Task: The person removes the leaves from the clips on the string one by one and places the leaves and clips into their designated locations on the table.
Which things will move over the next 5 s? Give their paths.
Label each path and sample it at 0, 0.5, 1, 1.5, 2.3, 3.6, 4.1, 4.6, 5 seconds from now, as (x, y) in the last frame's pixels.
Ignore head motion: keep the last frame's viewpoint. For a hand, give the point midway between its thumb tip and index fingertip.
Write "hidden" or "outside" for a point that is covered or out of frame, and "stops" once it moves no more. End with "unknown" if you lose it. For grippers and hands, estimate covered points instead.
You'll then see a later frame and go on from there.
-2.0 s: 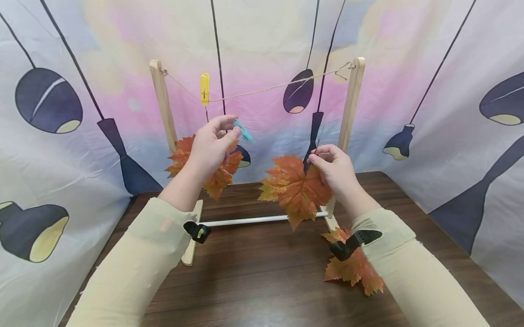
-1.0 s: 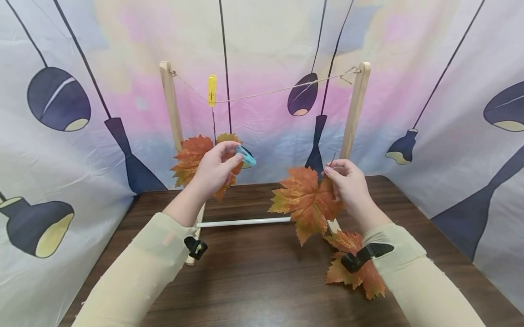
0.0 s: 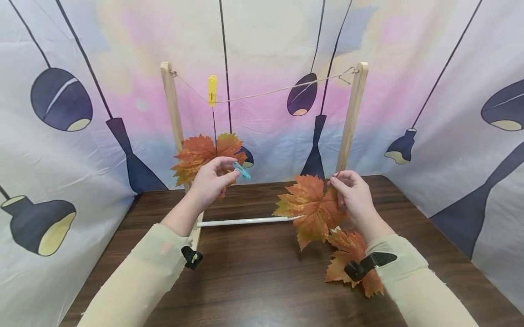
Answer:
light blue clothespin: (242, 171) (239, 177) (237, 186) (233, 192) (223, 204) (208, 213) (194, 217) (181, 225) (174, 232)
orange maple leaf: (310, 209) (312, 211) (313, 214) (314, 218) (321, 228) (325, 239) (325, 243) stops
left hand: (231, 166) (228, 172) (228, 180) (223, 187) (213, 200) (195, 211) (180, 215) (167, 223) (158, 231)
right hand: (328, 178) (331, 181) (334, 185) (334, 192) (341, 202) (344, 213) (343, 215) stops

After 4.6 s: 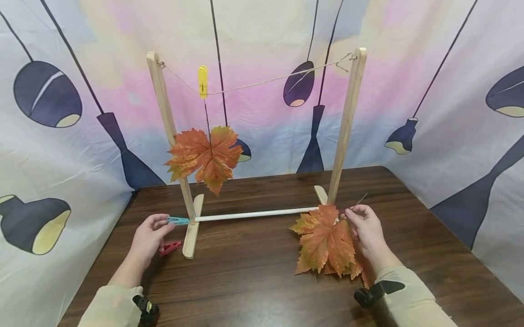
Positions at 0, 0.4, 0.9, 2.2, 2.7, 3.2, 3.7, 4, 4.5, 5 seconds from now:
light blue clothespin: (178, 221) (171, 227) (169, 236) (170, 256) (170, 259) (170, 262) stops
orange maple leaf: (324, 238) (324, 239) (327, 242) (327, 243) (324, 245) (322, 250) (322, 250) (323, 251) stops
left hand: (164, 219) (155, 227) (154, 234) (155, 259) (155, 263) (154, 269) (154, 269) (156, 268) (152, 261) (151, 254)
right hand: (344, 211) (343, 212) (345, 213) (345, 215) (343, 220) (339, 224) (341, 224) (347, 224) (360, 224) (362, 220)

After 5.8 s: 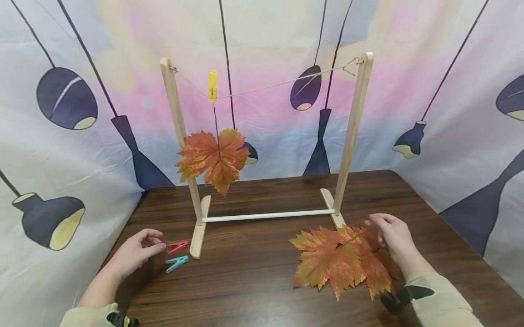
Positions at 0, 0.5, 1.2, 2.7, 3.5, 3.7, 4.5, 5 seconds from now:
left hand: (156, 241) (158, 231) (163, 220) (167, 197) (164, 191) (163, 189) (161, 184) (165, 178)
right hand: (365, 216) (360, 209) (355, 204) (340, 189) (326, 182) (322, 181) (314, 177) (309, 174)

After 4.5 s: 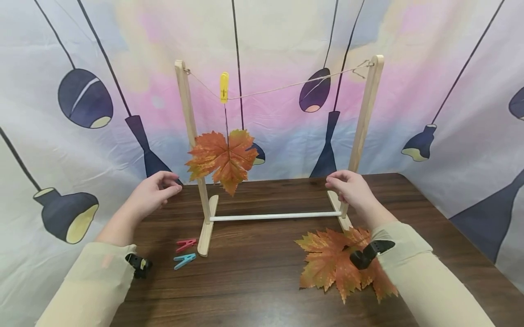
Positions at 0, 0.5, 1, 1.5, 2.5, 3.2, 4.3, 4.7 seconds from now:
left hand: (172, 182) (175, 176) (177, 174) (178, 168) (185, 151) (188, 143) (204, 117) (203, 102)
right hand: (322, 179) (317, 176) (310, 171) (303, 166) (279, 161) (262, 158) (245, 145) (238, 140)

